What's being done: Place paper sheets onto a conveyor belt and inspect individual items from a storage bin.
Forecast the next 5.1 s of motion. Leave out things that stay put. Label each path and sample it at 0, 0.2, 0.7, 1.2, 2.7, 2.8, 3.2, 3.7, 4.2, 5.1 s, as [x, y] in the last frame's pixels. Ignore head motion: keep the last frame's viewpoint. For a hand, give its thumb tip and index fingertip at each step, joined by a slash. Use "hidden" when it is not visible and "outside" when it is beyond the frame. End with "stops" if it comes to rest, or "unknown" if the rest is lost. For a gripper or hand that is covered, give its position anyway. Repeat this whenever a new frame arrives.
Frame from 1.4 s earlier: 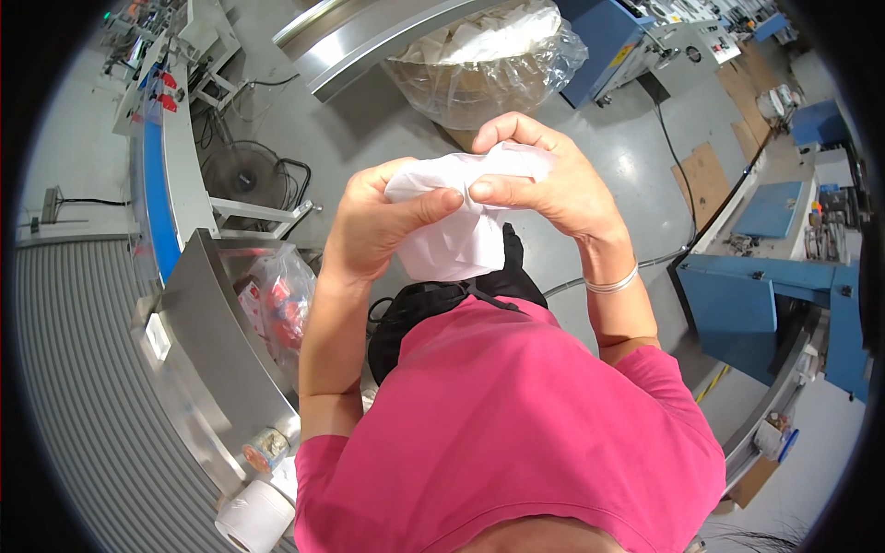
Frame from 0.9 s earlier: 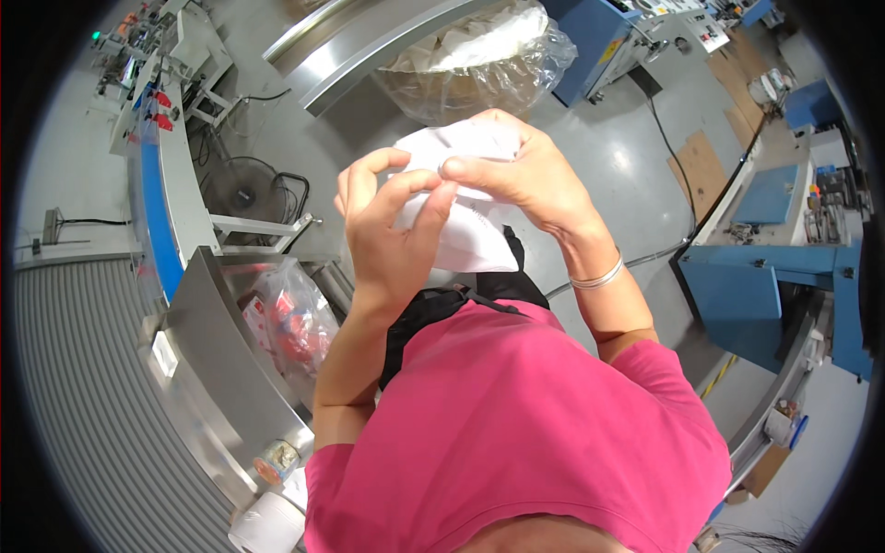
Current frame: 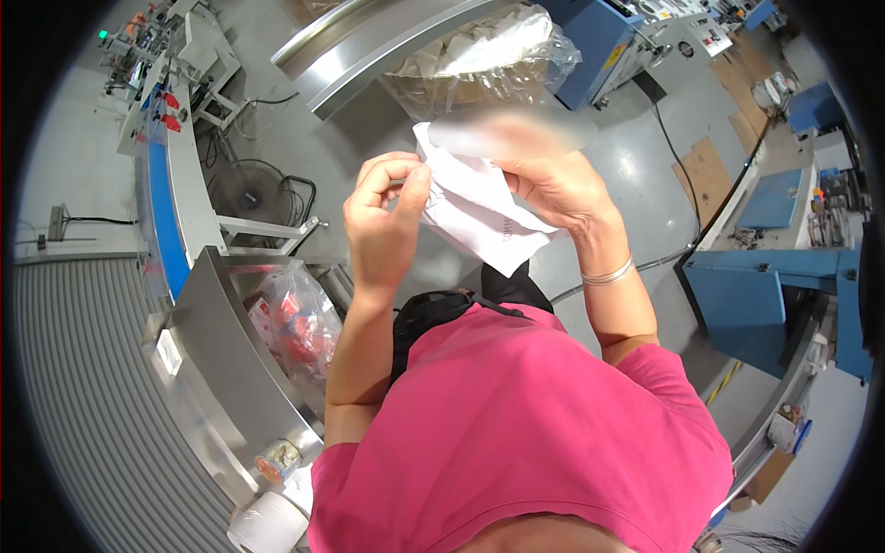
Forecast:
crumpled white paper napkin: [480, 203] [482, 198] [475, 182] [467, 140] [405, 146] [406, 161] [382, 244] [338, 338] [320, 403] [323, 286]
bunch of white printed paper sheets: [300, 488] [300, 488] [300, 488] [300, 488] [300, 488] [300, 488] [300, 488] [300, 488] [291, 524] [131, 439]
left hand: [427, 177]/[422, 173] [439, 176]/[433, 170] [412, 174]/[410, 167] [347, 178]/[342, 150] [372, 178]/[350, 175] [363, 190]/[345, 189] [369, 266]/[349, 263] [321, 414]/[317, 414] [336, 493]/[342, 507] [243, 459]/[217, 443]
right hand: [492, 143]/[478, 131] [492, 142]/[480, 131] [519, 130]/[502, 117] [603, 125]/[560, 84] [405, 138]/[377, 135] [400, 152]/[371, 150] [354, 241]/[331, 243] [336, 352]/[319, 349] [323, 415]/[308, 403] [288, 297]/[271, 302]

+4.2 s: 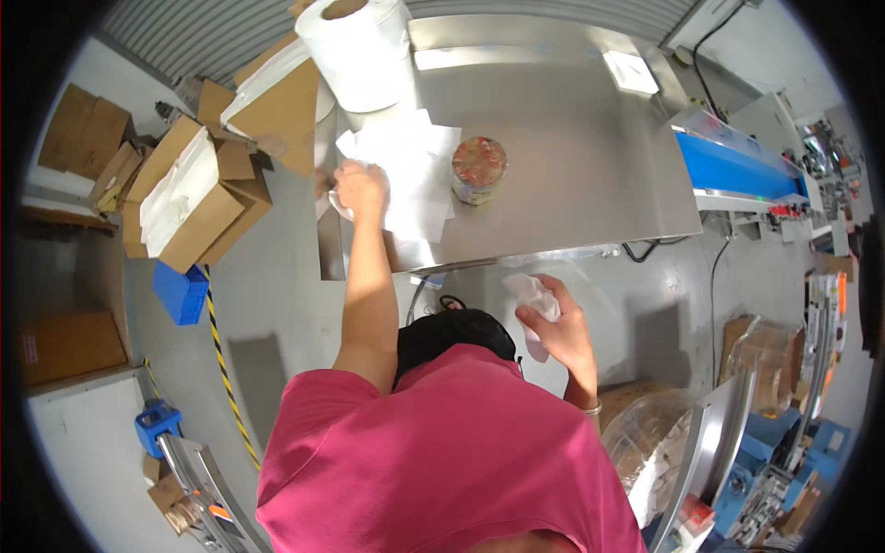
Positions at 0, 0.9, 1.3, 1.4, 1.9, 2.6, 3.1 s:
crumpled white paper napkin: [534, 310] [634, 447] [651, 525] [645, 546] outside outside outside
bunch of white printed paper sheets: [404, 171] [733, 525] outside outside outside outside outside
left hand: [374, 170]/[350, 163] [612, 333]/[635, 260] [697, 466]/[729, 421] [702, 486]/[730, 452] [703, 515]/[718, 501] [642, 546]/[659, 543] outside/[617, 552]
right hand: [522, 308]/[536, 282] [651, 423]/[658, 397] [682, 510]/[683, 493] [678, 536]/[676, 522] outside [627, 548]/[628, 541] outside

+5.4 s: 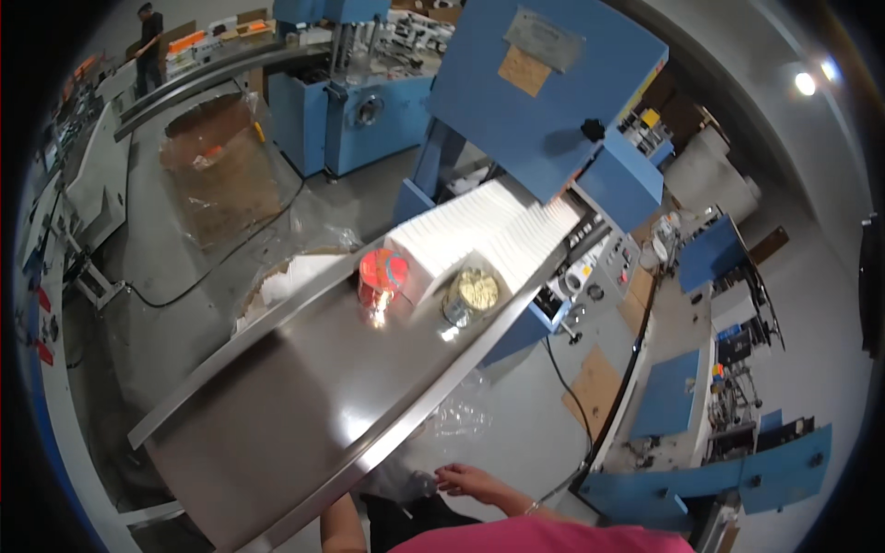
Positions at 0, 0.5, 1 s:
right hand: [439, 472]/[434, 475] [451, 485]/[446, 487] [462, 506]/[456, 503]

